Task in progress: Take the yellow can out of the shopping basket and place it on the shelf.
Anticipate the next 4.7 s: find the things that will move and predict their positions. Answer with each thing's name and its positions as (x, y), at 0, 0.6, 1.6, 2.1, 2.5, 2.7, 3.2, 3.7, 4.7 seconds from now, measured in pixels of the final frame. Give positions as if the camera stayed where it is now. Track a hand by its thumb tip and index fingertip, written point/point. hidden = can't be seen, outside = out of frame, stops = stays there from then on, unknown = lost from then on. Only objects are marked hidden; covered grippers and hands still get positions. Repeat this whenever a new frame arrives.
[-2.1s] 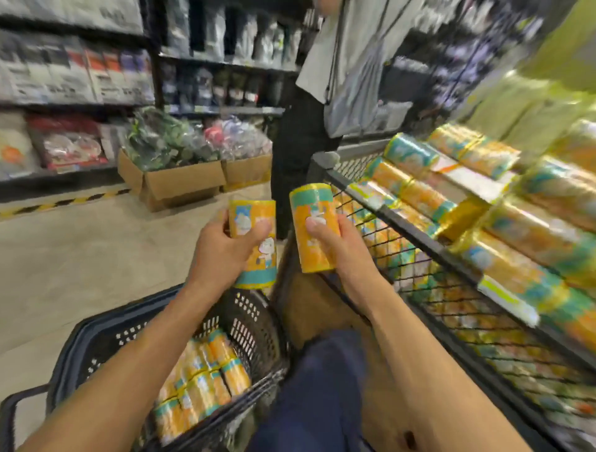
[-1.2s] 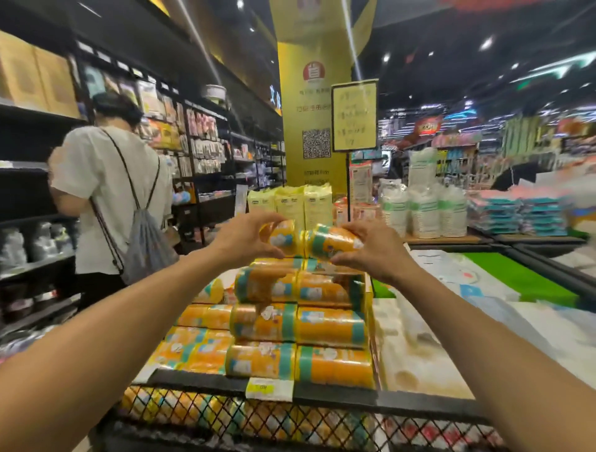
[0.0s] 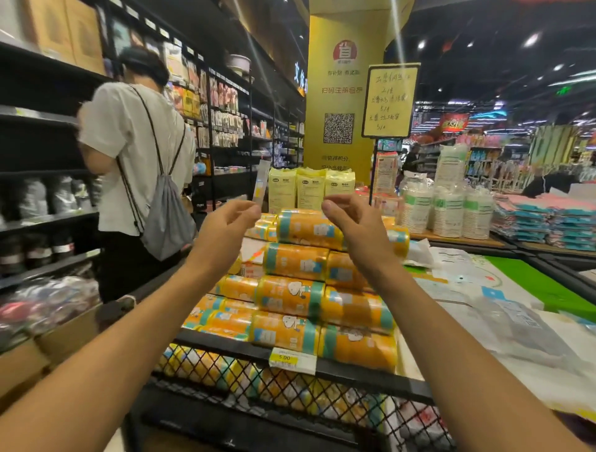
yellow can with teal band: hidden outside outside outside outside outside (8, 423) (309, 170) (315, 192)
yellow can with teal band: hidden outside outside outside outside outside (131, 365) (400, 188) (373, 201)
left hand: (258, 207)/(263, 207) outside outside outside outside outside (74, 369)/(78, 354) (318, 188)/(298, 159) (296, 189)/(299, 194)
right hand: (325, 204)/(324, 201) (15, 404)/(33, 383) outside outside outside outside (142, 326)/(154, 324) (373, 179)/(394, 179) (403, 192)/(380, 209)

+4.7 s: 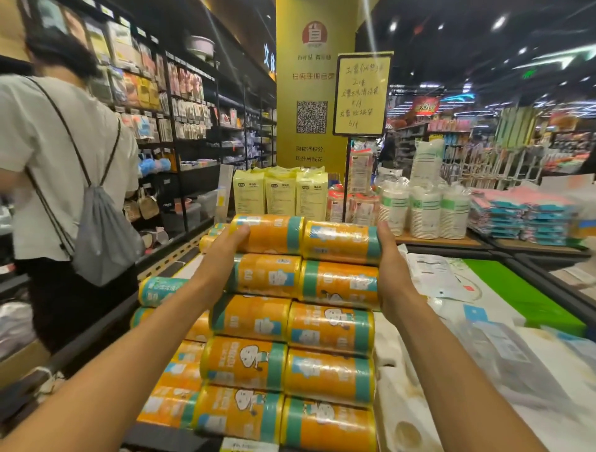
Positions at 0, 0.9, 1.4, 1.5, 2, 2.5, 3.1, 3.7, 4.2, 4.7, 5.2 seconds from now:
yellow can with teal band: outside outside outside outside outside outside outside outside (68, 372) (98, 389) (95, 383)
yellow can with teal band: outside outside outside outside outside outside outside outside (127, 366) (151, 393) (153, 388)
left hand: (247, 224)/(253, 226) (142, 231)/(150, 212) outside outside outside outside outside outside (51, 387)/(74, 352) (87, 398)/(107, 380) (89, 392)/(110, 370)
right hand: (377, 225)/(351, 244) (213, 217)/(230, 195) outside outside outside outside outside outside (101, 382)/(136, 363) (166, 395)/(164, 385) (137, 386)/(164, 391)

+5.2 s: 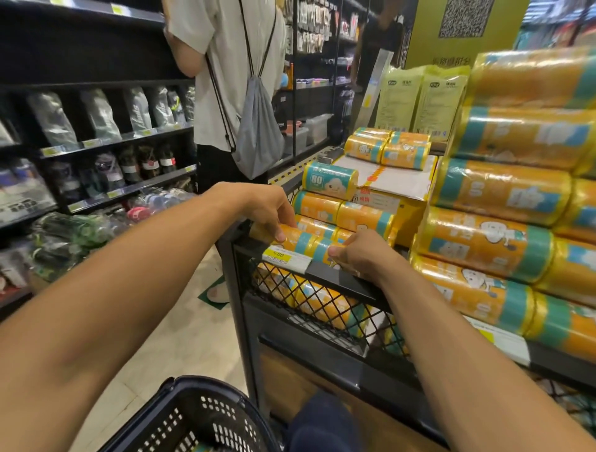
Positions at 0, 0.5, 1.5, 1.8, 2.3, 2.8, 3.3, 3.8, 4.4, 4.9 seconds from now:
yellow can with teal band: outside outside outside outside outside outside (130, 413) (258, 189) (305, 213) (302, 229)
yellow can with teal band: outside outside outside outside outside outside (221, 356) (342, 200) (342, 236) (343, 241)
left hand: (283, 242)/(295, 230) (296, 235)/(302, 231) outside outside outside outside (137, 414)/(123, 414) (271, 208)/(249, 175) (301, 213)/(317, 201) (300, 232)/(315, 218)
right hand: (327, 247)/(345, 260) (328, 238)/(346, 256) outside outside outside outside (205, 354)/(215, 366) (325, 198)/(368, 180) (334, 239)/(346, 234) (353, 211)/(354, 230)

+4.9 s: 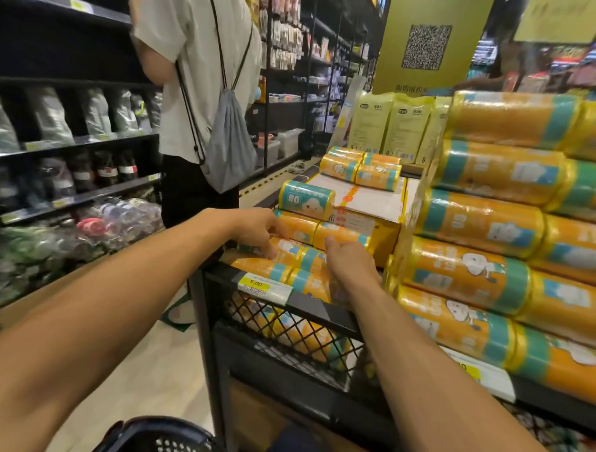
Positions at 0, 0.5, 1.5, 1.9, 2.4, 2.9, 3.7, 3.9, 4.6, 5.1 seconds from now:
yellow can with teal band: outside outside outside outside outside outside (225, 218) (270, 204) (296, 231) (297, 233)
yellow can with teal band: outside outside outside outside outside outside (317, 238) (326, 211) (333, 240) (333, 242)
left hand: (277, 256)/(293, 239) (236, 218)/(242, 215) outside outside outside outside (234, 231)/(217, 195) (266, 217)/(270, 186) (291, 231)/(301, 222) (289, 231)/(292, 226)
right hand: (332, 234)/(332, 253) (314, 236)/(324, 227) outside outside outside outside (294, 234)/(323, 218) (318, 218)/(341, 207) (326, 235)/(332, 230) (332, 235)/(338, 231)

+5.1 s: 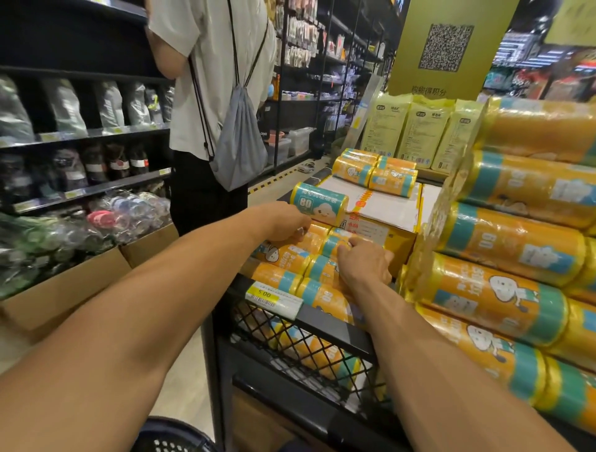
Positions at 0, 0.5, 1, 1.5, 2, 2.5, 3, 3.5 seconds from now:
yellow can with teal band: (307, 239) (296, 234) hidden hidden hidden hidden hidden hidden
yellow can with teal band: (345, 250) (330, 253) hidden hidden hidden hidden hidden hidden
yellow can with teal band: outside outside outside outside outside outside outside (127, 308)
yellow can with teal band: outside outside outside outside outside outside outside (216, 301)
left hand: (299, 236)/(302, 230) (236, 220)/(245, 217) outside/(41, 442) outside outside outside outside (138, 325)/(125, 284)
right hand: (344, 243)/(350, 238) (324, 215)/(330, 219) (92, 364)/(108, 336) outside outside outside (125, 451)/outside (201, 284)/(222, 296)

